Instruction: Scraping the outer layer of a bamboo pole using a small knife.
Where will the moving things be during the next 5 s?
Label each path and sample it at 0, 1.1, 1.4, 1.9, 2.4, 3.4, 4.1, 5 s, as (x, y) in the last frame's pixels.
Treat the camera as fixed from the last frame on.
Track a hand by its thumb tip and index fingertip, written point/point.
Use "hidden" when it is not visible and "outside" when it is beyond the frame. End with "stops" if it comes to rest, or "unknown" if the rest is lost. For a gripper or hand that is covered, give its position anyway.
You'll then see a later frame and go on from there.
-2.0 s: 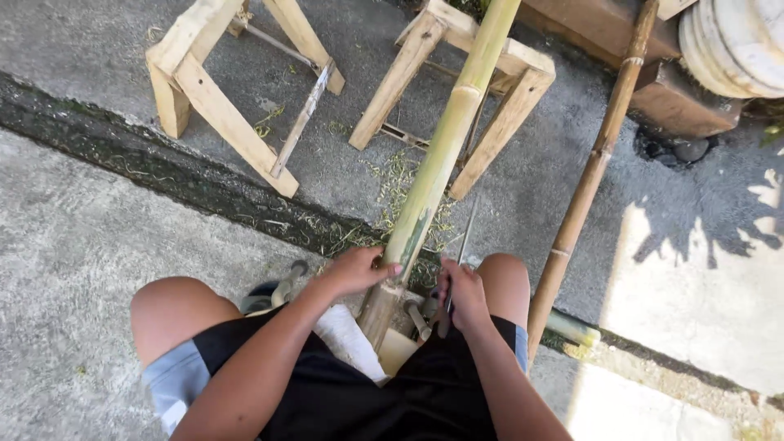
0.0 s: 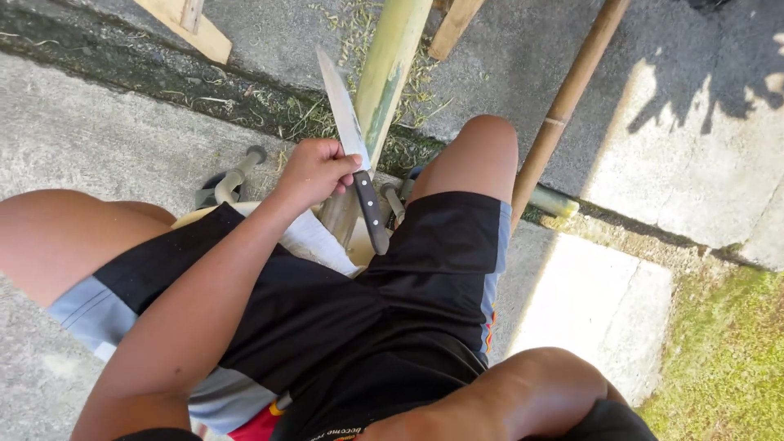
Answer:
knife with black handle: (355, 153) (363, 160) (361, 178) (365, 188) (363, 190) (367, 183) (367, 198) (365, 228)
left hand: (359, 162)/(355, 174) (373, 174)/(373, 185) (311, 109)/(323, 132) (311, 116)/(329, 132) (337, 126)/(331, 113) (358, 116)/(358, 115) (356, 135)/(355, 126) (355, 169)/(352, 157)
right hand: outside (379, 206)/(388, 194) (368, 204)/(402, 219) (367, 206)/(405, 218) (370, 213)/(414, 228) (370, 204)/(412, 219) (370, 218)/(409, 230) (366, 247)/(403, 262)

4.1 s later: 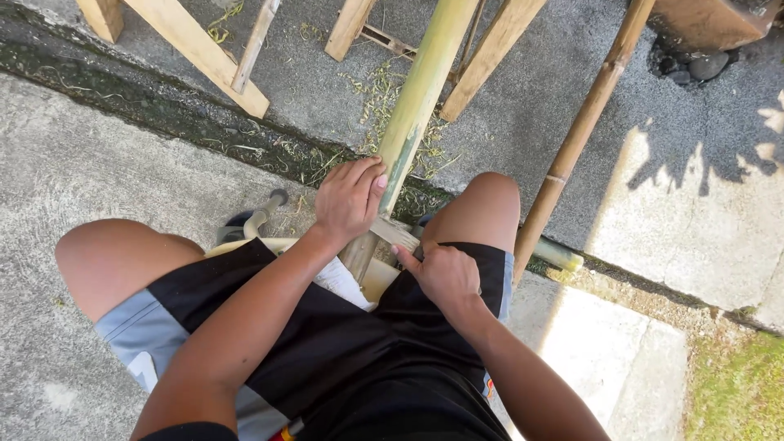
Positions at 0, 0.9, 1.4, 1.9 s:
knife with black handle: (392, 234) (389, 262) (388, 251) (394, 233)
left hand: (383, 179)/(382, 170) (382, 208)/(379, 197) (385, 196)/(381, 188) (392, 174)/(382, 175)
right hand: (394, 252)/(430, 264) (389, 280)/(424, 295) (386, 268)/(418, 284) (393, 247)/(419, 262)

